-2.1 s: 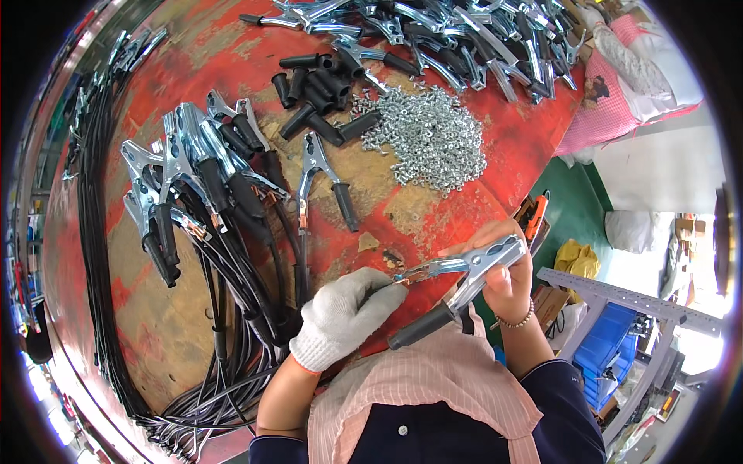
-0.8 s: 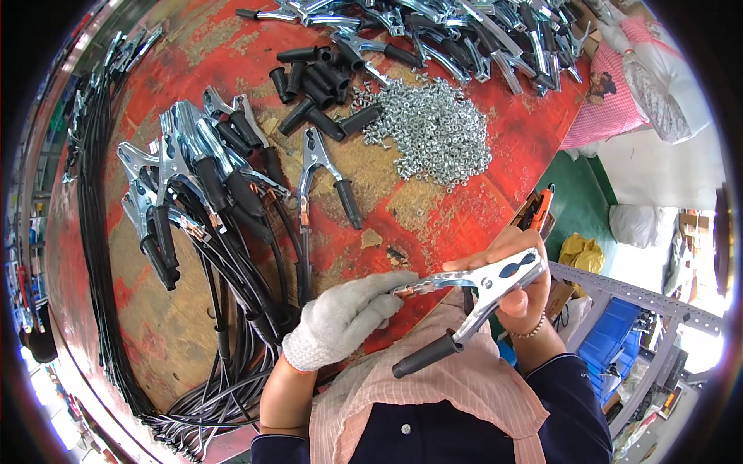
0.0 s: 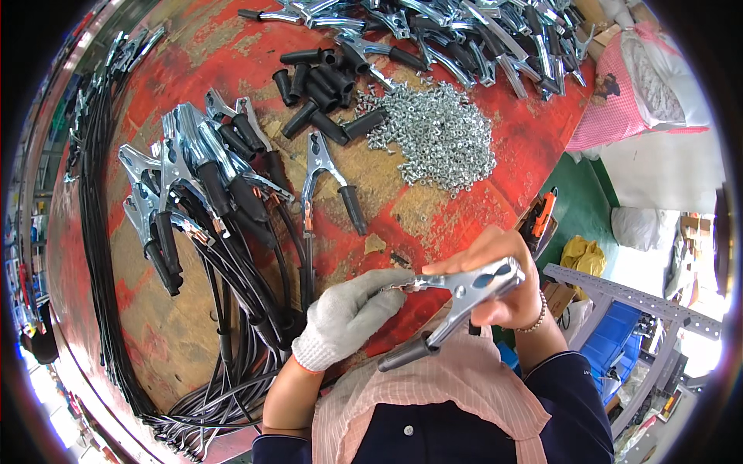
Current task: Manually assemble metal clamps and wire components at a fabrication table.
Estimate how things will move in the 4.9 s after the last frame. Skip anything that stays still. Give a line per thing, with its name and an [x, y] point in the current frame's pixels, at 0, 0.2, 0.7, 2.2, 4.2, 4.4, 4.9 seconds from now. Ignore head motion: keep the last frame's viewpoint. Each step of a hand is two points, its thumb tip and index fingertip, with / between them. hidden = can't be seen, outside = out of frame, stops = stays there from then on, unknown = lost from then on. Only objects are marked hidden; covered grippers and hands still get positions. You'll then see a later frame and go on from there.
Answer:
metal clamp with one black grip: [459, 295] [456, 277] [462, 288] [477, 297] [468, 307] [468, 300] [496, 275]
black cable with copper lug: [392, 289] [397, 285] [402, 285] [402, 296] [405, 297] [406, 296] [391, 292]
left hand: [395, 296]/[400, 275] [396, 297]/[399, 275] [396, 296]/[402, 279] [408, 305]/[408, 287] [410, 305]/[413, 290] [409, 307]/[413, 293] [402, 305]/[401, 278]
right hand: [466, 326]/[464, 260] [457, 300]/[450, 250] [479, 303]/[472, 252] [493, 313]/[490, 269] [485, 316]/[478, 276] [494, 304]/[479, 272] [532, 281]/[508, 245]

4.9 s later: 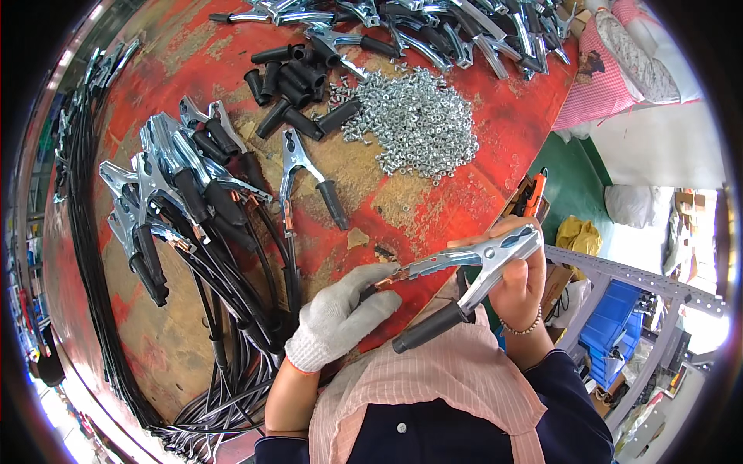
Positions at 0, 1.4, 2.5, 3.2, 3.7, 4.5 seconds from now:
metal clamp with one black grip: [484, 262] [461, 287] [461, 275] [470, 269] [467, 281] [453, 288]
black cable with copper lug: [377, 287] [389, 285] [377, 302] [386, 300] [397, 292] [394, 282]
left hand: [389, 299]/[387, 272] [392, 296]/[395, 278] [391, 317]/[384, 275] [385, 313]/[392, 293] [394, 301]/[396, 286] [392, 294]/[397, 277]
right hand: [520, 267]/[495, 231] [475, 308]/[471, 250] [488, 278]/[465, 244] [510, 265]/[471, 234] [491, 290]/[474, 245] [462, 312]/[463, 254]

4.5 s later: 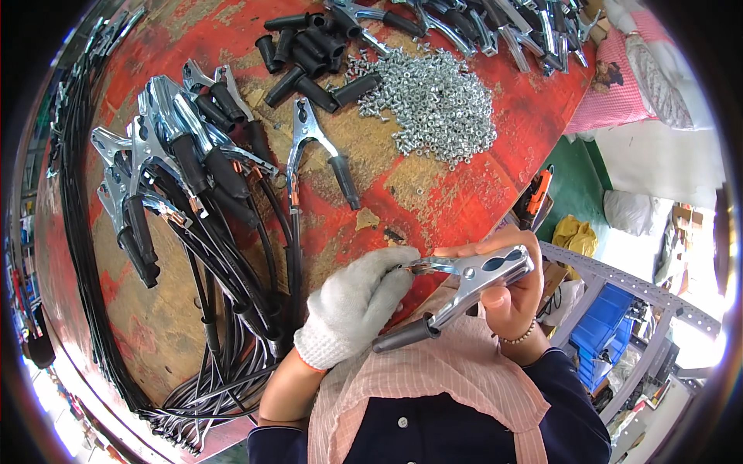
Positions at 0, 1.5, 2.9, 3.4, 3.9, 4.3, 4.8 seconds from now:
metal clamp with one black grip: [469, 278] [465, 242] [419, 213] [406, 201] [423, 196] stops
black cable with copper lug: [404, 268] [400, 254] [367, 237] stops
small silver screw: hidden hidden hidden [452, 167] [374, 229] stops
left hand: [402, 281]/[407, 262] [391, 269]/[397, 257] [361, 248]/[370, 219] [362, 246]/[370, 221] [370, 247]/[371, 220] stops
right hand: [482, 305]/[482, 244] [410, 145]/[414, 139] [448, 189]/[448, 177] [443, 171]/[444, 161] [391, 232]/[384, 220] [389, 235]/[385, 223] [385, 237]/[386, 224]

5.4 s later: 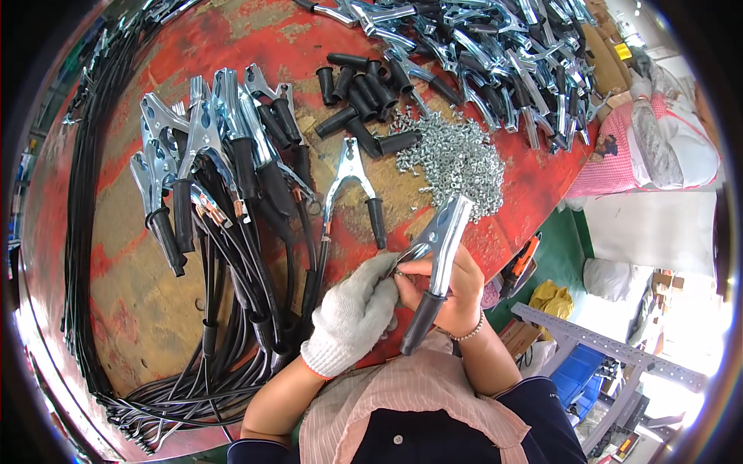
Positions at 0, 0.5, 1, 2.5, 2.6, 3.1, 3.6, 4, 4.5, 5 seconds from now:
metal clamp with one black grip: [441, 246] [441, 245] [439, 244] [436, 248] [437, 249] [426, 240] [353, 186] [377, 195] stops
black cable with copper lug: [390, 271] [390, 270] [388, 272] [383, 273] [389, 273] [378, 271] [363, 274] [351, 277] [336, 280] [336, 280]
metal clamp with one black grip: [411, 71] [411, 71] [411, 71] [411, 71] [411, 71] [411, 71] [407, 52] [426, 45] [544, 172] [514, 248]
black cable with copper lug: hidden hidden hidden hidden hidden hidden hidden hidden [384, 367] [363, 356]
left hand: [388, 284]/[392, 261] [387, 285]/[392, 261] [388, 284]/[392, 260] [387, 285]/[388, 258] [386, 286]/[388, 258] [375, 282]/[378, 252] [333, 259]/[330, 234] [348, 266]/[346, 242] [381, 340]/[376, 333] [332, 381]/[331, 370]
right hand: [400, 277]/[406, 264] [400, 276]/[407, 264] [400, 275]/[406, 264] [404, 294]/[406, 276] [404, 298]/[406, 277] [411, 286]/[416, 273] [415, 71]/[413, 65] [441, 49]/[443, 37] [543, 169]/[517, 135] [534, 224]/[503, 208]

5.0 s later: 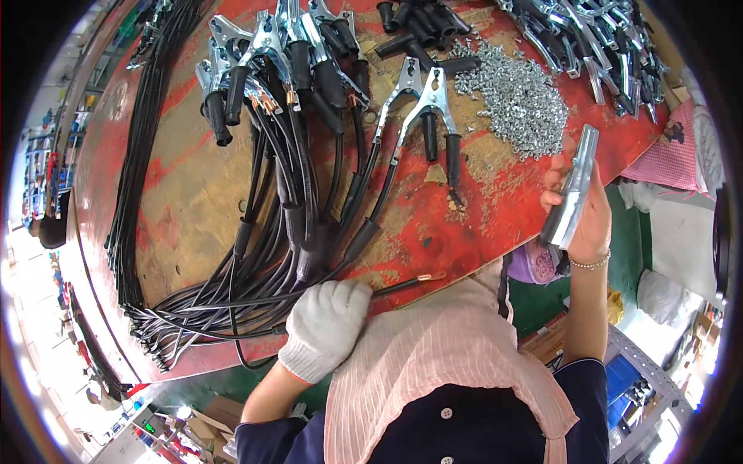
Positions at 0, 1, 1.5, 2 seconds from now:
metal clamp with one black grip: [575, 188] [558, 185] [544, 210] [559, 228]
black cable with copper lug: [401, 285] [401, 272] [461, 236] [464, 239]
left hand: [361, 308]/[363, 293] [386, 276]/[391, 278] [454, 241]/[442, 239] [450, 242]/[444, 243]
right hand: [597, 168]/[565, 143] [575, 178]/[555, 154] [556, 229]/[554, 198] [570, 251]/[564, 213]

